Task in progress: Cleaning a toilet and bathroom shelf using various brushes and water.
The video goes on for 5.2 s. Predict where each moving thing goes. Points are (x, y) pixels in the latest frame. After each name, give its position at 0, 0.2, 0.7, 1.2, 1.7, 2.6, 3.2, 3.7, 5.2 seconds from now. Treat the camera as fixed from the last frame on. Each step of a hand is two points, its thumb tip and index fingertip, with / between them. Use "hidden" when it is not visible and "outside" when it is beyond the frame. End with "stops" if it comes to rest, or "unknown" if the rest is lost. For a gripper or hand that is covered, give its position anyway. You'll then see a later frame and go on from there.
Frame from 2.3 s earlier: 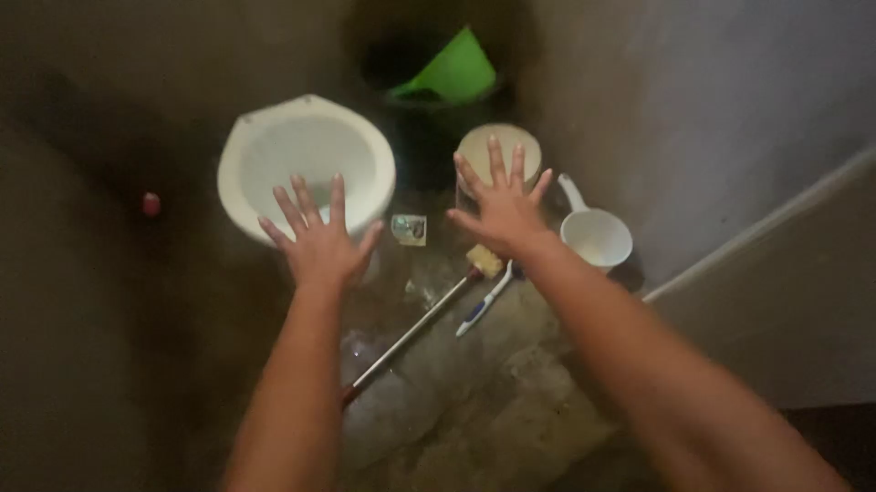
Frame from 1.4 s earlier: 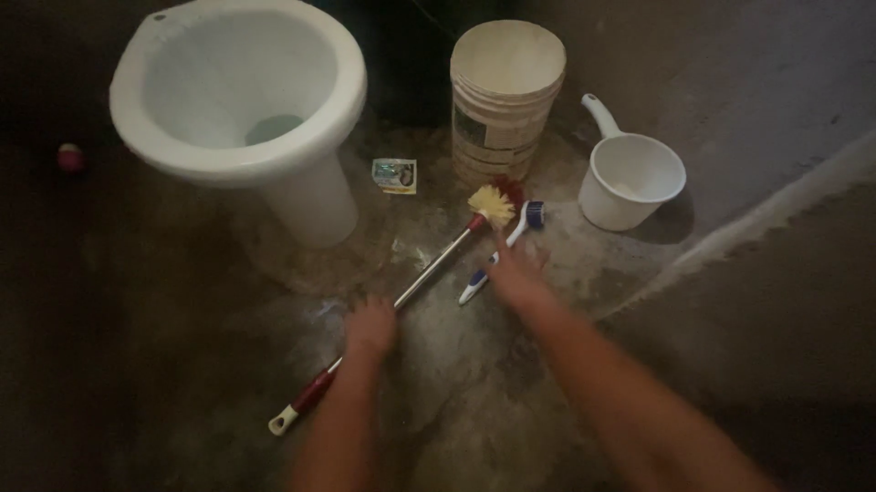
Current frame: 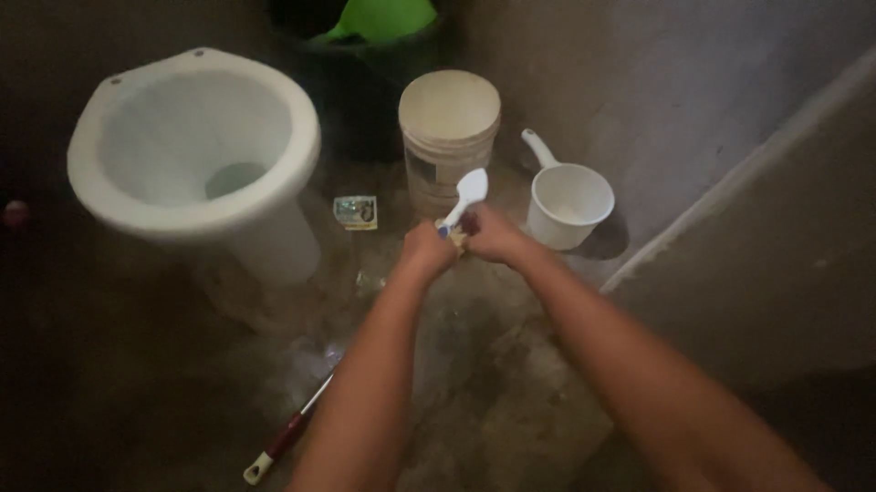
white and blue scrub brush: (448, 227) (443, 210) outside outside hidden outside outside outside outside
green plastic water dipper: (383, 18) (383, 18) (383, 18) (383, 18) (383, 18) (383, 18) (383, 18) (383, 18) (410, 52)
left hand: (460, 242)/(440, 236) (453, 237)/(436, 234) (413, 165)/(393, 159) (398, 84)/(373, 86) outside outside outside (386, 38)/(376, 29) (371, 81)/(364, 64)
right hand: (458, 243)/(457, 224) (455, 233)/(480, 179) (475, 151)/(487, 78) (479, 27)/outside outside outside outside outside (444, 19)/(459, 16)

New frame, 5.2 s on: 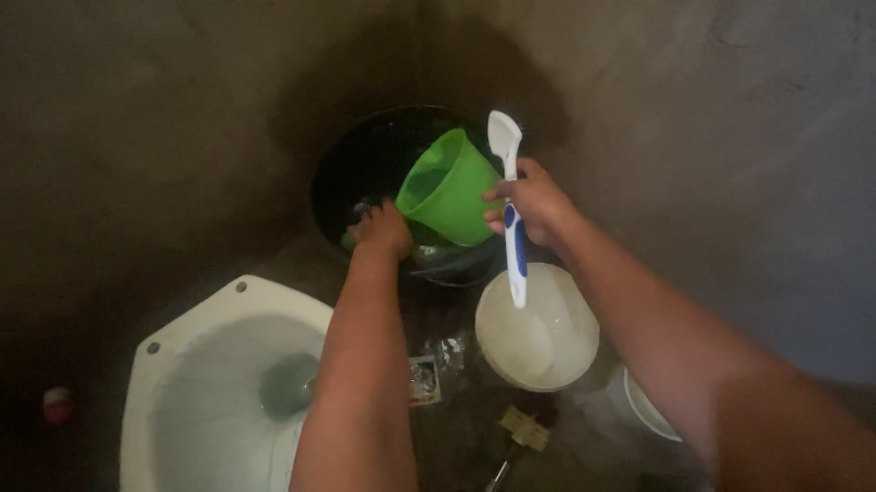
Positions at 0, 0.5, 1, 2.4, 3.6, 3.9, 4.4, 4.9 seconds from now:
white and blue scrub brush: (512, 210) (512, 200) (520, 197) (409, 332) (285, 371) (254, 433) (248, 456) outside
green plastic water dipper: (445, 191) (455, 189) (411, 161) outside outside outside outside outside
left hand: (399, 232)/(387, 203) (417, 219)/(415, 210) (410, 195)/(407, 197) outside outside outside outside outside
right hand: (498, 189)/(512, 164) (503, 174)/(508, 153) (501, 176)/(503, 176) (379, 317)/(401, 279) (249, 368)/(251, 344) (230, 458)/(229, 407) (225, 468)/(233, 461) outside/(187, 491)

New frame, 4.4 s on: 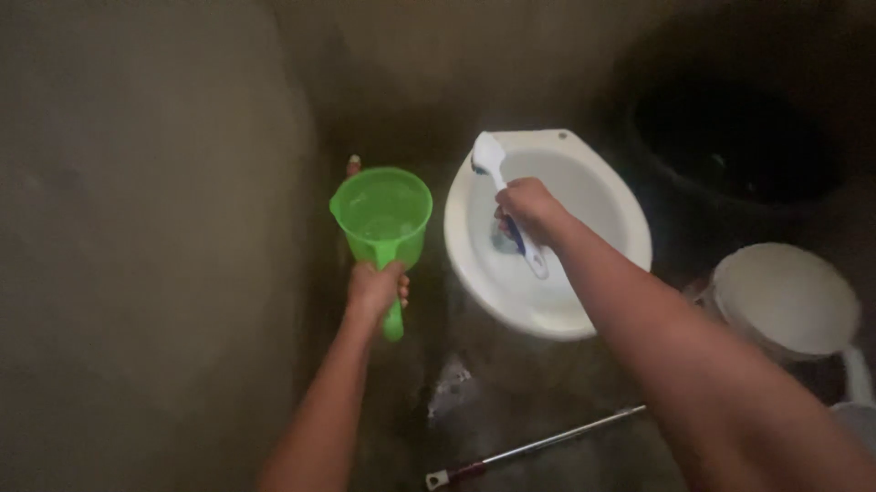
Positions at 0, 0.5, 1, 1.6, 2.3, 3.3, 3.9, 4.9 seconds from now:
white and blue scrub brush: (509, 205) (495, 204) (495, 205) (469, 221) (570, 170) (537, 180) (464, 195) (406, 275)
green plastic water dipper: (383, 223) (386, 289) (402, 288) stops
left hand: (401, 266)/(402, 271) (405, 321)/(404, 320) (391, 299)/(363, 290) (476, 248)/(462, 198) (575, 161)/(561, 166) (531, 205)/(532, 161) (465, 203)/(459, 178) (409, 283)/(404, 276)
right hand: (498, 199)/(494, 205) (486, 199)/(479, 191) (490, 196)/(487, 204) (575, 198)/(579, 190) (668, 204)/(686, 193) (670, 202)/(682, 195) (630, 205)/(640, 187) (436, 192)/(440, 180)

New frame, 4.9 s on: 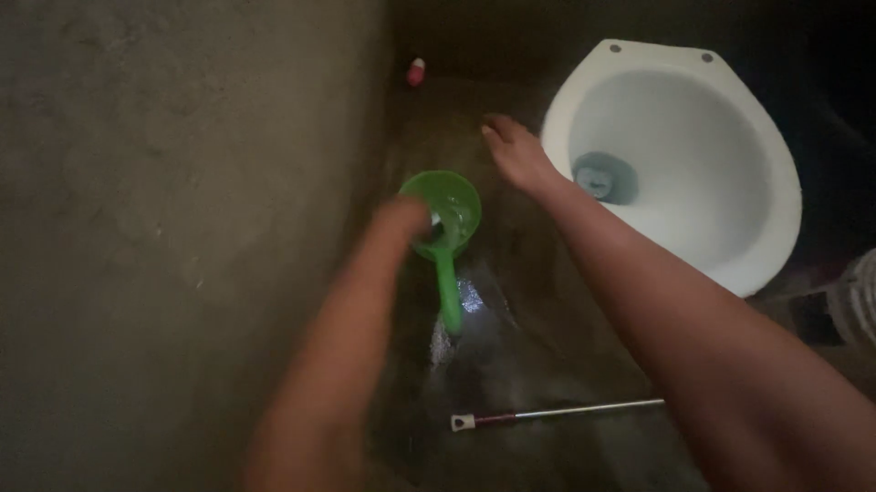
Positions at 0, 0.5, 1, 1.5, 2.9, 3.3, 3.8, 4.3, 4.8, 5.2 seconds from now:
white and blue scrub brush: (422, 221) (424, 225) (543, 142) (695, 173) (702, 184) (736, 213) (705, 314) (619, 315) (609, 254) (615, 251)
left hand: (425, 232)/(418, 223) (423, 236)/(419, 227) (554, 155)/(547, 132) (691, 172)/(682, 158) (699, 209)/(695, 177) (740, 224)/(732, 203) (694, 341)/(704, 304) (596, 359)/(611, 314) (587, 298)/(585, 282) (602, 277)/(597, 264)
right hand: (486, 128)/(489, 116) (522, 103)/(519, 91) (720, 150)/(723, 137) (776, 199)/(795, 187) (809, 207)/(796, 197) (835, 221)/(790, 220) (837, 219)/(790, 210) (834, 222)/(806, 207) (790, 216)/(761, 198) (736, 209)/(709, 198)

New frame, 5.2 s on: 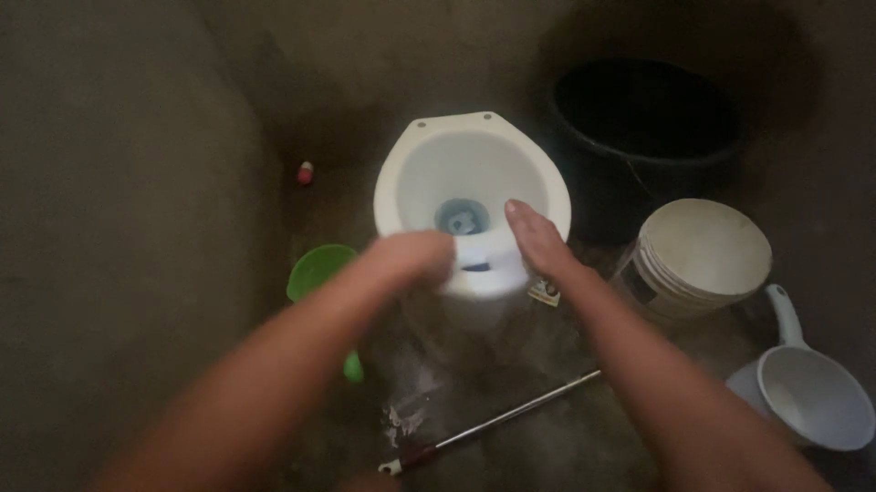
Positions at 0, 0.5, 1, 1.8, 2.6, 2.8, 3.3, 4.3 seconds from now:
white and blue scrub brush: (441, 254) (453, 255) (493, 250) (522, 257) (511, 188) (487, 178) (395, 199) (422, 204)
green plastic water dipper: (322, 275) (322, 275) (322, 275) (322, 275) (322, 275) (322, 275) (322, 275) (305, 206)
left hand: (434, 274)/(435, 268) (447, 284)/(447, 280) (495, 259)/(498, 250) (524, 260)/(514, 241) (512, 204)/(502, 182) (471, 185)/(468, 196) (358, 214)/(354, 219) (316, 240)/(300, 234)
right hand: (512, 203)/(512, 202) (520, 200)/(518, 201) (551, 186)/(544, 188) (574, 187)/(563, 195) (523, 179)/(506, 193) (477, 157)/(470, 165) (378, 182)/(376, 185) (406, 172)/(405, 183)

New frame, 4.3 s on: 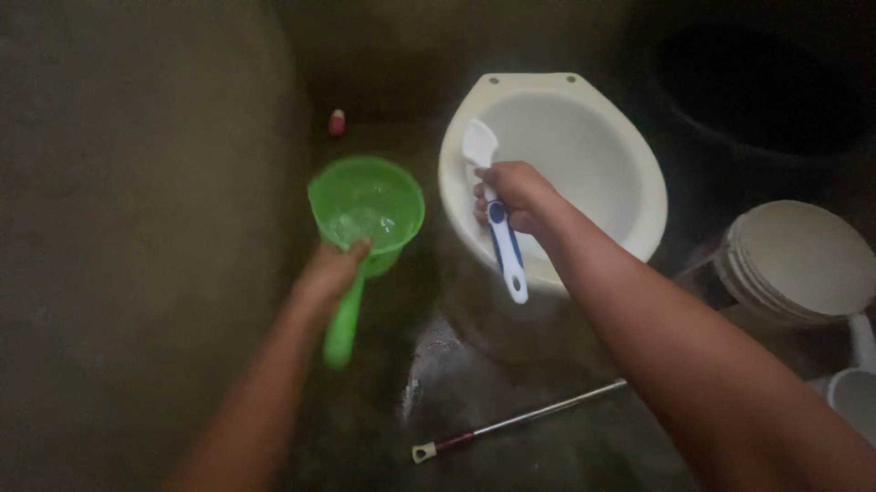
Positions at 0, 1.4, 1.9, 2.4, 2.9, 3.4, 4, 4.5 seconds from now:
white and blue scrub brush: (495, 209) (742, 139) (791, 129) (842, 164) outside hidden hidden hidden
green plastic water dipper: (364, 223) (818, 58) outside outside hidden hidden hidden hidden
left hand: (364, 238)/(345, 223) (733, 66)/(732, 84) (782, 78)/(760, 95) (776, 105)/(776, 136) outside unknown
right hand: (482, 169)/(477, 180) (755, 88)/(728, 95) (781, 89)/(767, 86) (832, 123)/(839, 94) outside unknown

